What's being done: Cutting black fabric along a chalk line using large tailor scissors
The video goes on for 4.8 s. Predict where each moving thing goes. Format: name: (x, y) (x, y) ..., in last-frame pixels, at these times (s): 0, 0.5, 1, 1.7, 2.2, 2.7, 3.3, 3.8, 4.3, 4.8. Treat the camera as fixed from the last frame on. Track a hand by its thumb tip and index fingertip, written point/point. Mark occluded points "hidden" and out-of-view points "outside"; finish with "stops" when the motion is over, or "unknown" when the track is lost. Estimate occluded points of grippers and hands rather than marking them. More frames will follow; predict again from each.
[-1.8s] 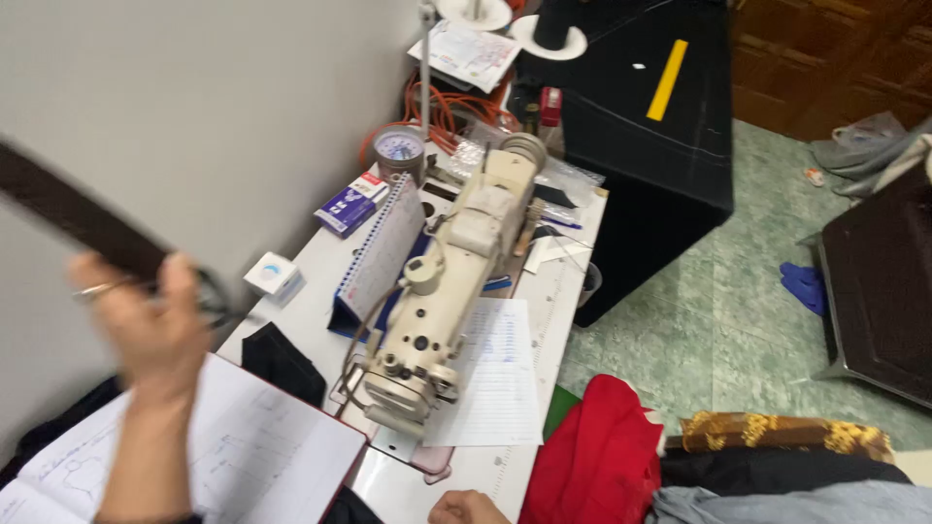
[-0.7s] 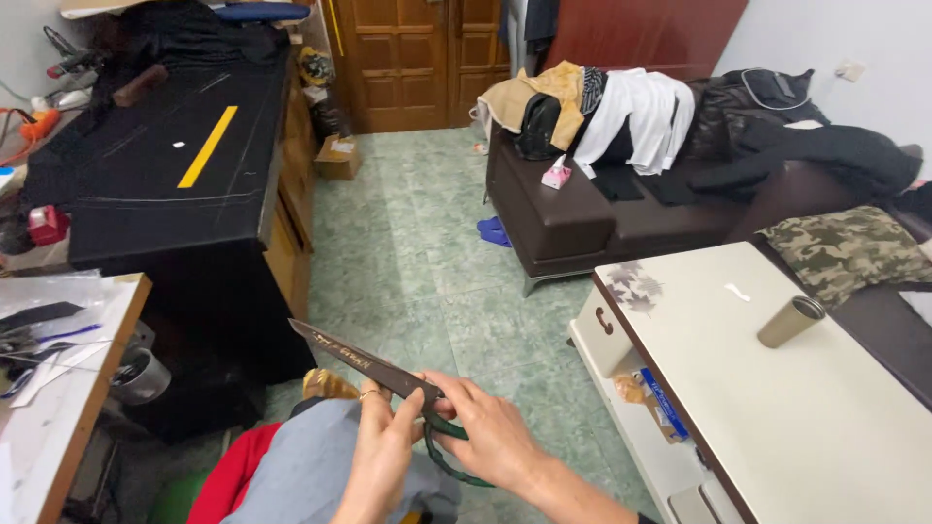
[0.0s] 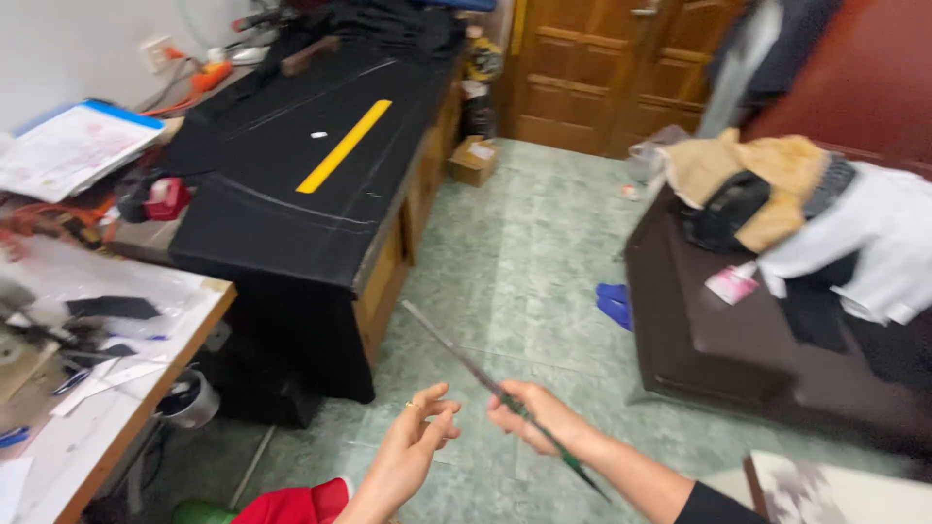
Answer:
large green-handled tailor scissors: (502, 396) (465, 242) (447, 205) (385, 180) (384, 178) (448, 233) (432, 244) (414, 237) (421, 245) (418, 244)
left hand: (443, 415)/(444, 389) (350, 284)/(335, 274) (365, 211)/(344, 196) (388, 215)/(371, 194) (367, 233)/(340, 211) (337, 250)/(307, 237) (342, 249)/(314, 237) stops
right hand: (490, 411)/(493, 412) (459, 254)/(465, 255) (437, 209)/(445, 217) (378, 190)/(375, 192) (378, 191)/(378, 194) (449, 231)/(451, 236) (429, 234)/(439, 249) (412, 238)/(428, 246) (421, 246)/(436, 257) (412, 246)/(429, 257)

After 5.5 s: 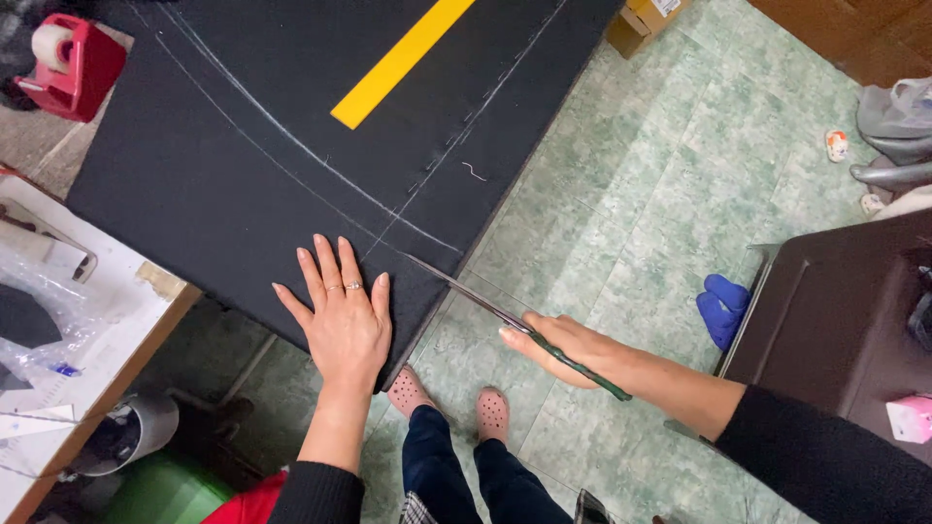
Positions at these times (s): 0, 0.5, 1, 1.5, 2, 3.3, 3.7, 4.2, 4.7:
large green-handled tailor scissors: (517, 325) (517, 326) (494, 308) (492, 306) (491, 305) (447, 280) (450, 285) (446, 285) (427, 267)
left hand: (386, 277)/(342, 242) (385, 274)/(342, 240) (383, 279)/(334, 244) (384, 278)/(335, 243) (384, 278)/(332, 244) (385, 279)/(326, 244) (385, 279)/(326, 244) (340, 261)/(300, 224) (302, 207)/(267, 169)
right hand: (511, 334)/(537, 352) (510, 333)/(538, 354) (479, 315)/(510, 335) (483, 313)/(509, 334) (470, 307)/(500, 333) (419, 276)/(452, 301) (433, 290)/(466, 319) (434, 287)/(455, 318) (395, 263)/(450, 265)

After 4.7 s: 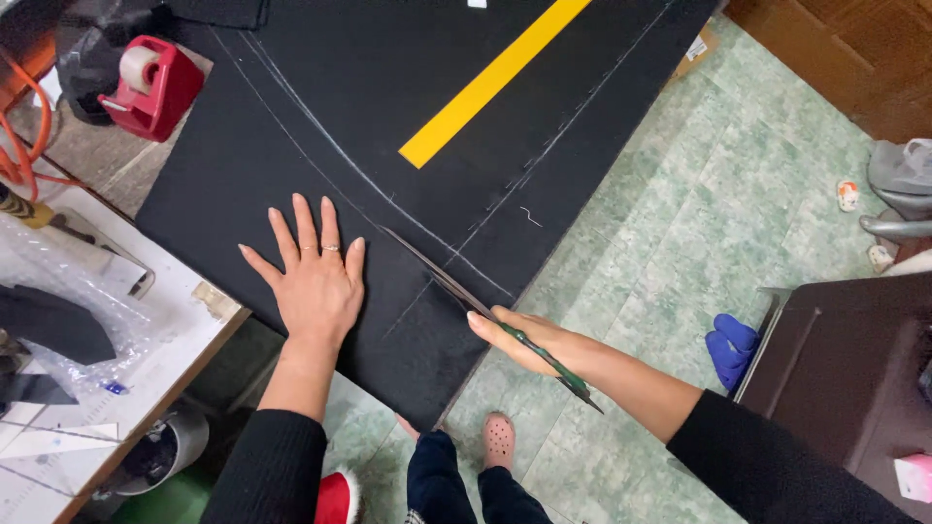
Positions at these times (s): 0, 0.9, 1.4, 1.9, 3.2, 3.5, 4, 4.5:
large green-handled tailor scissors: (488, 314) (488, 314) (473, 300) (473, 301) (439, 277) (440, 285) (433, 279) (419, 275)
right hand: (467, 314)/(502, 309) (475, 311)/(498, 338) (453, 298)/(477, 319) (449, 299)/(481, 324) (411, 272)/(448, 309) (414, 276)/(446, 316) (403, 278)/(441, 306) (394, 276)/(434, 309)

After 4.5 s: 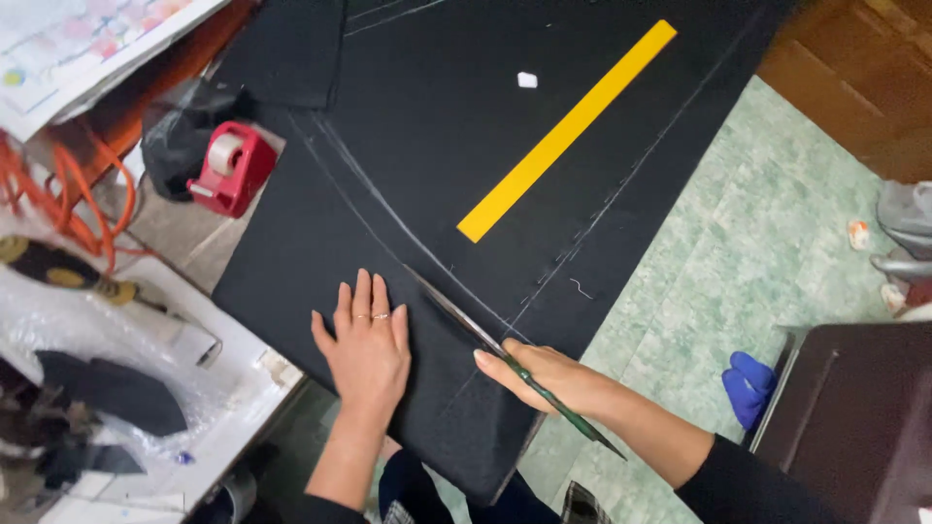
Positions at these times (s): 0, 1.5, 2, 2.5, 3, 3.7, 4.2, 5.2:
large green-handled tailor scissors: (498, 351) (484, 339) (468, 320) (472, 322) (451, 302) (442, 293) (441, 291) (421, 272)
left hand: (400, 305)/(376, 274) (359, 251)/(341, 211) (359, 250)/(338, 210) (361, 250)/(339, 211) (361, 250)/(331, 211) (362, 249)/(328, 212) (363, 248)/(327, 212) (340, 223)/(312, 184)
right hand: (479, 355)/(508, 381) (466, 334)/(486, 365) (446, 312)/(470, 348) (449, 314)/(473, 352) (427, 291)/(451, 332) (414, 279)/(445, 311) (414, 275)/(434, 312) (390, 258)/(419, 299)

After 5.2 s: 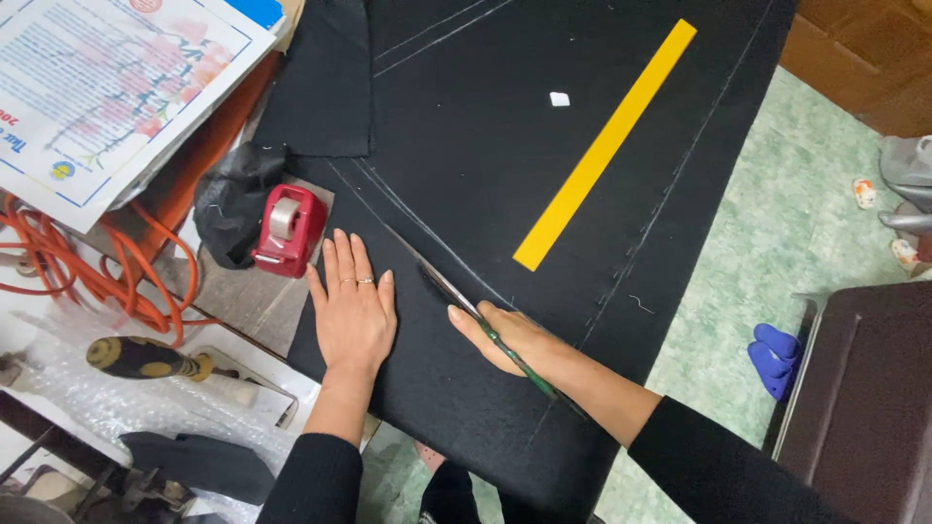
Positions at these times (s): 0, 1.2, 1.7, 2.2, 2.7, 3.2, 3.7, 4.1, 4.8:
large green-handled tailor scissors: (479, 317) (472, 335) (454, 322) (459, 326) (441, 308) (446, 310) (438, 306) stops
loose black fabric piece: (325, 84) (325, 84) (325, 84) (325, 84) (325, 84) (325, 84) (320, 77) (322, 68) (296, 58)
left hand: (389, 276)/(356, 239) (381, 275)/(358, 233) (375, 275)/(345, 237) (375, 276)/(344, 238) (374, 275)/(342, 238) (377, 273)/(344, 236) (360, 151)/(334, 126) (322, 126)/(324, 109) (262, 113)/(262, 113)
right hand: (451, 310)/(477, 341) (450, 325)/(460, 357) (428, 309)/(461, 324) (432, 326)/(447, 340) (409, 294)/(438, 330) (417, 301)/(441, 340) (413, 297)/(440, 340) (411, 302)/(445, 334) (410, 299)/(439, 332)

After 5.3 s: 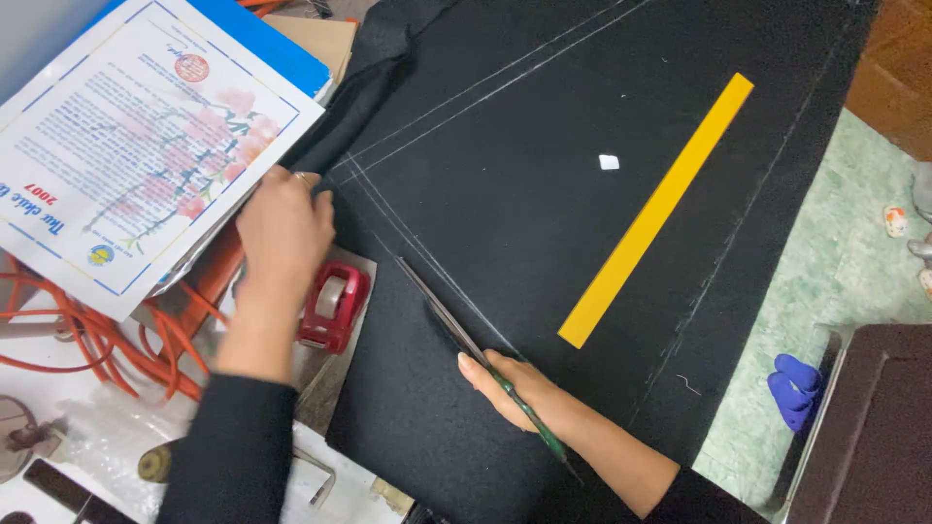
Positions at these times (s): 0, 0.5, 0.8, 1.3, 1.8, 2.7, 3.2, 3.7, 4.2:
large green-handled tailor scissors: (486, 364) (481, 362) (481, 357) (488, 353) (477, 331) (468, 306) (470, 304) (497, 299) (521, 260)
left hand: (324, 197)/(319, 192) (395, 357)/(385, 337) (398, 356)/(387, 336) (398, 354)/(389, 341) (398, 352)/(389, 339) (400, 351)/(389, 338) (402, 347)/(392, 335) (395, 351)/(382, 338) (343, 329)/(299, 318)
right hand: (461, 354)/(474, 364) (456, 350)/(474, 381) (458, 349)/(482, 391) (462, 348)/(477, 380) (442, 327)/(449, 360) (474, 314)/(468, 337) (473, 311)/(466, 324) (496, 303)/(498, 325) (500, 277)/(515, 271)

